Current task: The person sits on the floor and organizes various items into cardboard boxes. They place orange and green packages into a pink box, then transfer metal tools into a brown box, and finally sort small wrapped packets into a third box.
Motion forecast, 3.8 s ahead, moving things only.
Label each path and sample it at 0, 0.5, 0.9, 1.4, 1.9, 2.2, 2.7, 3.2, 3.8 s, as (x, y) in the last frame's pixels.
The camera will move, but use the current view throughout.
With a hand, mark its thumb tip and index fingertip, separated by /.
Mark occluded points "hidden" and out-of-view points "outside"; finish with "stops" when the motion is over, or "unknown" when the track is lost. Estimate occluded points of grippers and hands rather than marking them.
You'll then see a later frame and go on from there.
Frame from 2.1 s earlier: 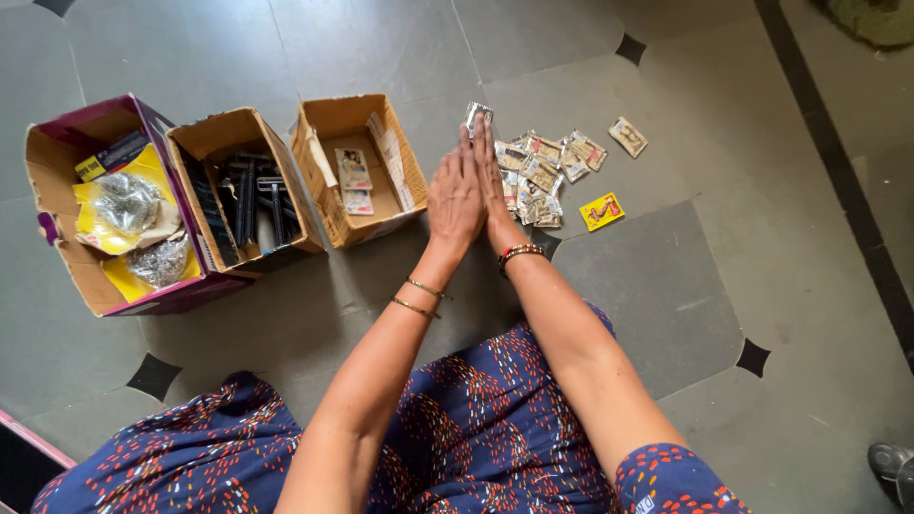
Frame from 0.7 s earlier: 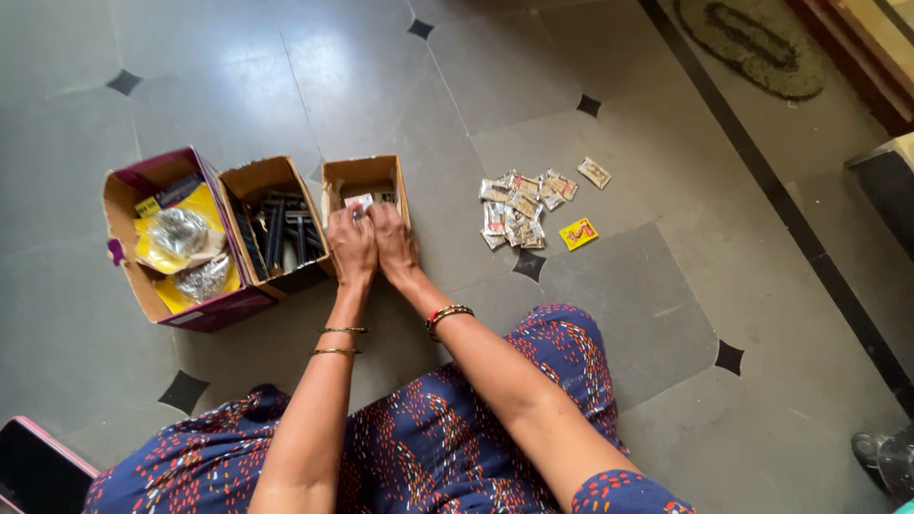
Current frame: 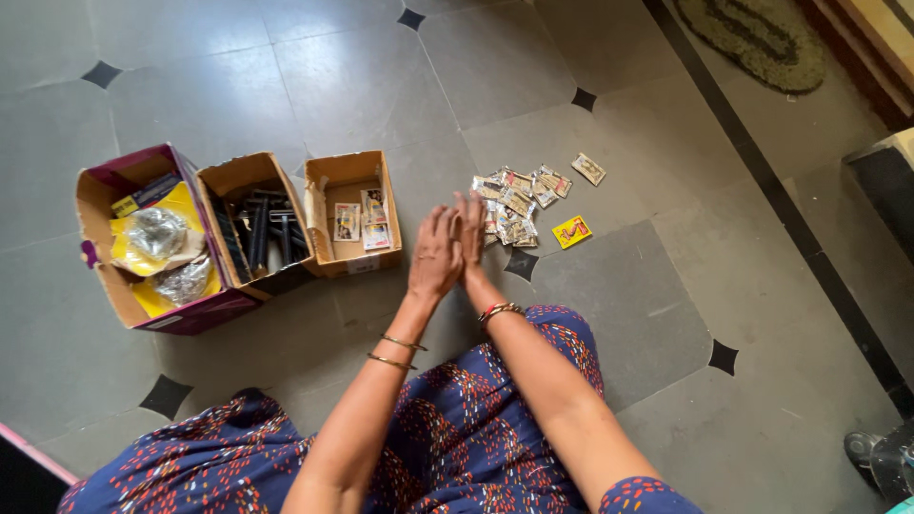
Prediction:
silver printed sachet: hidden (442, 225) (427, 227) (358, 204) (354, 205) (359, 207) (359, 207) hidden hidden
silver printed sachet: hidden hidden hidden hidden hidden (443, 254) (439, 248) (339, 213) (333, 232)
left hand: (456, 235)/(452, 210) (445, 243)/(433, 222) (437, 244)/(419, 218) (343, 218)/(340, 195) (340, 223)/(335, 201) (427, 263)/(433, 247) (436, 269)/(426, 241) (340, 217)/(331, 195) (372, 256)/(365, 222)
right hand: (447, 211)/(458, 190) (452, 235)/(451, 224) (435, 235)/(434, 222) (363, 198)/(367, 179) (371, 200)/(363, 191) (445, 244)/(440, 236) (441, 245)/(441, 234) (349, 205)/(341, 190) (410, 222)/(406, 211)

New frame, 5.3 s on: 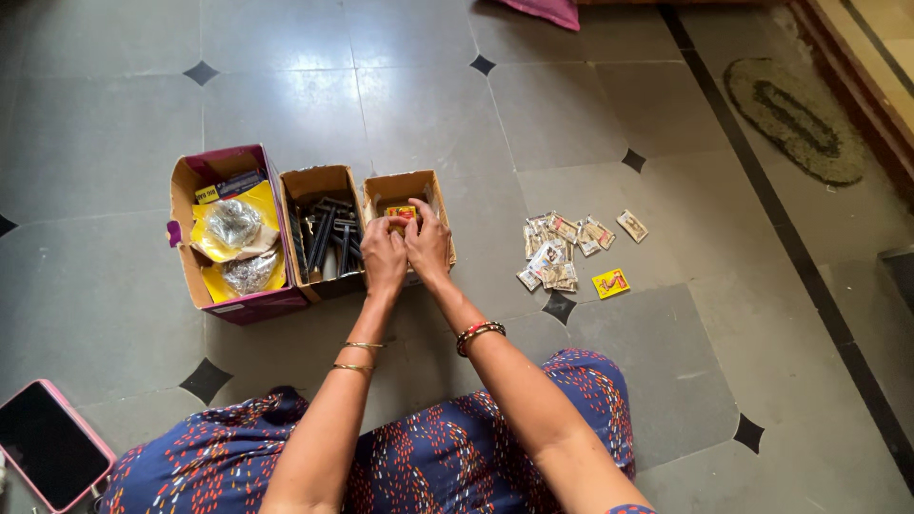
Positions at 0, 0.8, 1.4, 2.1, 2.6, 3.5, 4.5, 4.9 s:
yellow and silver sachet: (401, 214) (406, 262) stops
silver printed sachet: hidden hidden (483, 299) (396, 224) (416, 237) (416, 237) hidden hidden
silver printed sachet: hidden hidden (521, 295) (521, 295) (521, 295) (479, 238) (410, 252) (410, 252)
left hand: (396, 231)/(401, 222) (483, 302)/(494, 279) (487, 301)/(485, 291) (401, 227)/(396, 213) (475, 258)/(469, 233) (482, 278)/(482, 254) (505, 282)/(508, 262) (499, 296)/(502, 278)
right hand: (413, 221)/(415, 202) (511, 281)/(530, 257) (491, 293)/(487, 287) (401, 235)/(401, 207) (474, 255)/(483, 234) (485, 268)/(500, 243) (496, 267)/(519, 248) (513, 290)/(518, 284)

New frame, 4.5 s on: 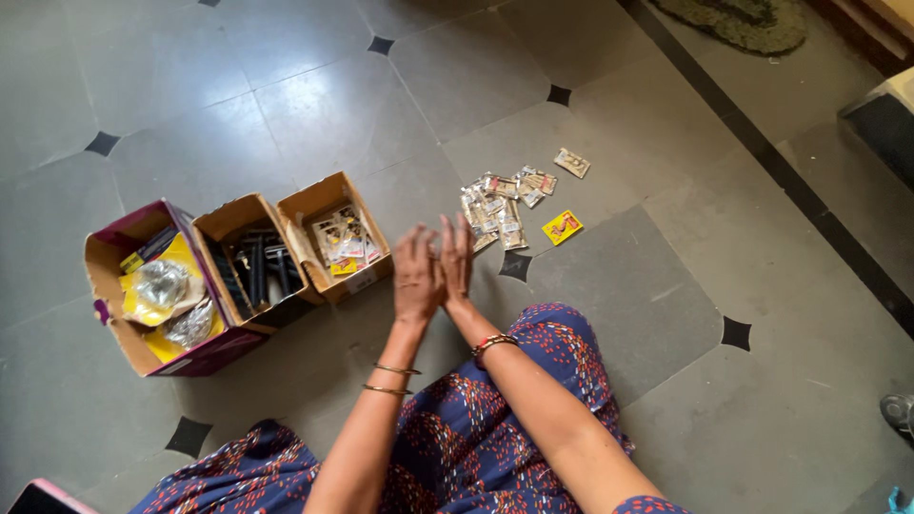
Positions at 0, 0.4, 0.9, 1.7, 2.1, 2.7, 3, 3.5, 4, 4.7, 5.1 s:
silver printed sachet: hidden hidden (407, 246) (346, 245) (336, 266) hidden hidden hidden hidden hidden hidden
silver printed sachet: hidden hidden (452, 268) (452, 268) (448, 261) (415, 263) (383, 265) (334, 267) (334, 267) hidden hidden
silver printed sachet: hidden hidden (465, 222) (465, 222) (465, 222) (465, 222) (465, 222) (465, 222) (467, 212) (406, 237) (310, 221)
left hand: (434, 255)/(431, 235) (449, 266)/(448, 248) (413, 252)/(394, 226) (343, 238)/(327, 220) (449, 266)/(445, 258) (416, 267)/(413, 247) (353, 252)/(348, 232) (388, 249)/(378, 227) (467, 221)/(463, 199) (422, 258)/(405, 240) (323, 244)/(318, 226)
right hand: (428, 241)/(445, 216) (463, 256)/(466, 248) (408, 244)/(406, 233) (350, 236)/(340, 224) (453, 263)/(459, 245) (414, 261)/(411, 232) (353, 247)/(347, 219) (382, 233)/(381, 208) (468, 214)/(476, 195) (421, 251)/(420, 227) (326, 232)/(319, 217)

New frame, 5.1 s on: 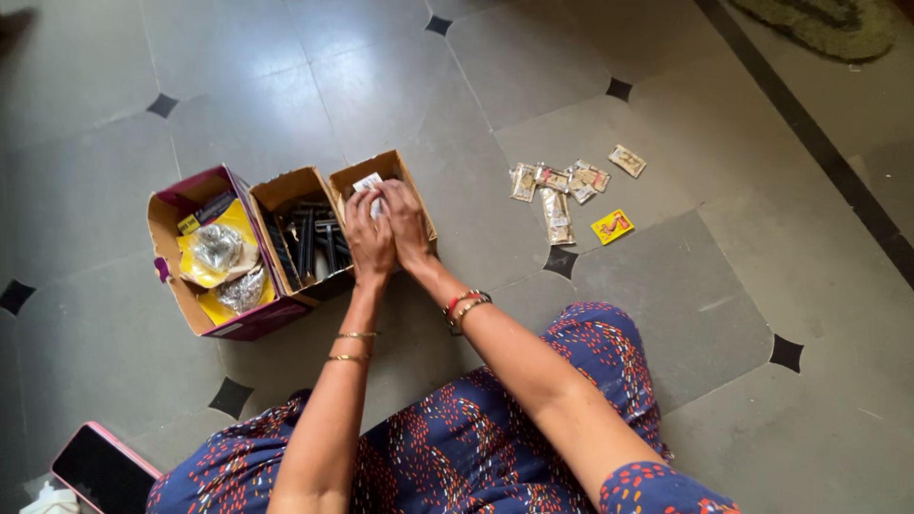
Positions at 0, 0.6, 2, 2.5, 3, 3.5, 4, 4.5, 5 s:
small brown cardboard box: (380, 203) (382, 213) (384, 223) stops
blue and silver sachet strip: (557, 217) (557, 217) (468, 206) (400, 203) (401, 220) stops
bunch of silver sachets: hidden hidden (508, 182) (508, 182) (508, 182) (519, 155) (512, 183) (491, 244) (405, 225)
yellow sachet with red print: (613, 226) (613, 226) (613, 226) (613, 226) (613, 226) (613, 226) (571, 238) (549, 271) (542, 265)
left hand: (380, 214)/(376, 196) (386, 231)/(379, 216) (483, 234)/(472, 220) (406, 232)/(403, 219) (477, 229)/(470, 201) (529, 176)/(516, 147) (515, 206)/(518, 178) (489, 257)/(495, 243) (406, 238)/(388, 215)
right hand: (385, 202)/(379, 187) (392, 229)/(386, 217) (479, 224)/(490, 201) (408, 230)/(407, 213) (467, 204)/(468, 180) (591, 140)/(618, 115) (526, 182)/(539, 161) (500, 237)/(498, 223) (418, 231)/(417, 209)

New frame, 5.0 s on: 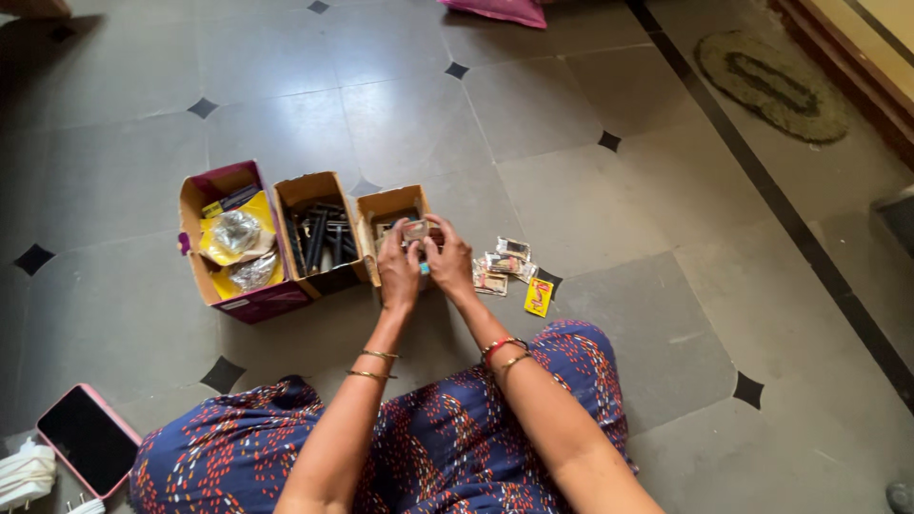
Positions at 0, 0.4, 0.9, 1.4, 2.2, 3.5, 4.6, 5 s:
bunch of silver sachets: (416, 233) (397, 242) (390, 258) (390, 258) hidden hidden hidden hidden
yellow and silver sachet: (491, 283) (491, 283) (472, 262) (478, 270) (404, 230) (403, 259) stops
yellow and silver sachet: hidden hidden hidden (487, 252) (487, 252) (462, 220) (383, 248) (383, 248)
yellow and silver sachet: hidden hidden hidden hidden (495, 246) hidden (475, 256) (471, 264)
left hand: (416, 243)/(403, 219) (396, 236)/(383, 220) (457, 271)/(466, 249) (483, 274)/(475, 266) (401, 237)/(400, 223) (469, 235)/(452, 208) (472, 266)/(471, 242) (473, 275)/(470, 262)
right hand: (428, 237)/(430, 218) (401, 237)/(399, 221) (475, 254)/(472, 251) (484, 272)/(480, 266) (405, 235)/(403, 222) (470, 226)/(474, 202) (473, 254)/(476, 239) (480, 265)/(482, 263)

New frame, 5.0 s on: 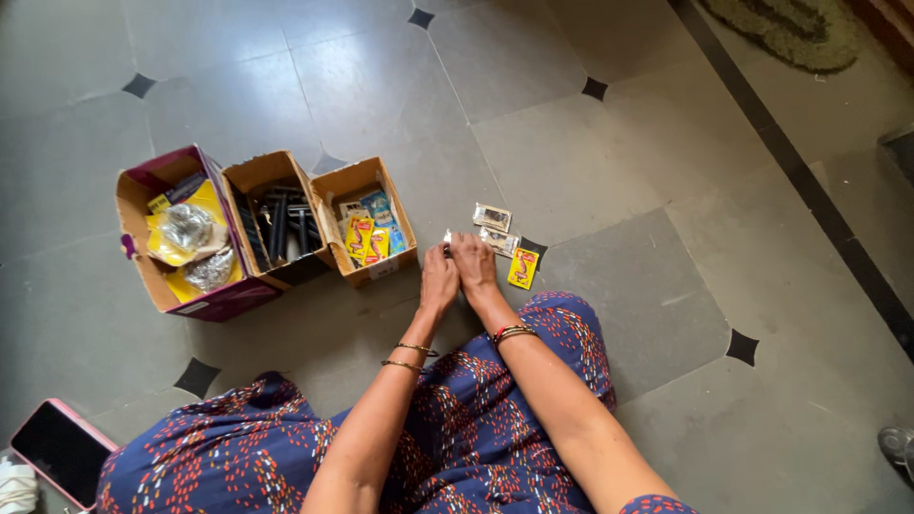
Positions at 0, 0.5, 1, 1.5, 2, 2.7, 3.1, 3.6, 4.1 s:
yellow and silver sachet: (447, 243) (445, 256) (373, 201) (345, 229) stops
silver printed sachet: (491, 217) (491, 217) (491, 217) (491, 217) (467, 213) (369, 204) (351, 202) (366, 218) (366, 218)
silver printed sachet: (500, 241) (500, 241) (500, 241) (500, 241) (500, 241) (500, 241) (500, 241) (459, 248) (443, 231)
left hand: (448, 256)/(445, 242) (447, 260)/(439, 238) (377, 219)/(372, 203) (391, 227)/(381, 205) (462, 234)/(463, 221) (376, 229)/(371, 211) (370, 222)/(362, 209) (455, 251)/(453, 236) (451, 241)/(440, 213)
right hand: (455, 245)/(457, 243) (450, 249)/(449, 244) (377, 214)/(373, 200) (390, 217)/(384, 194) (474, 221)/(477, 216) (379, 218)/(374, 200) (371, 220)/(368, 203) (467, 253)/(468, 238) (449, 231)/(447, 211)

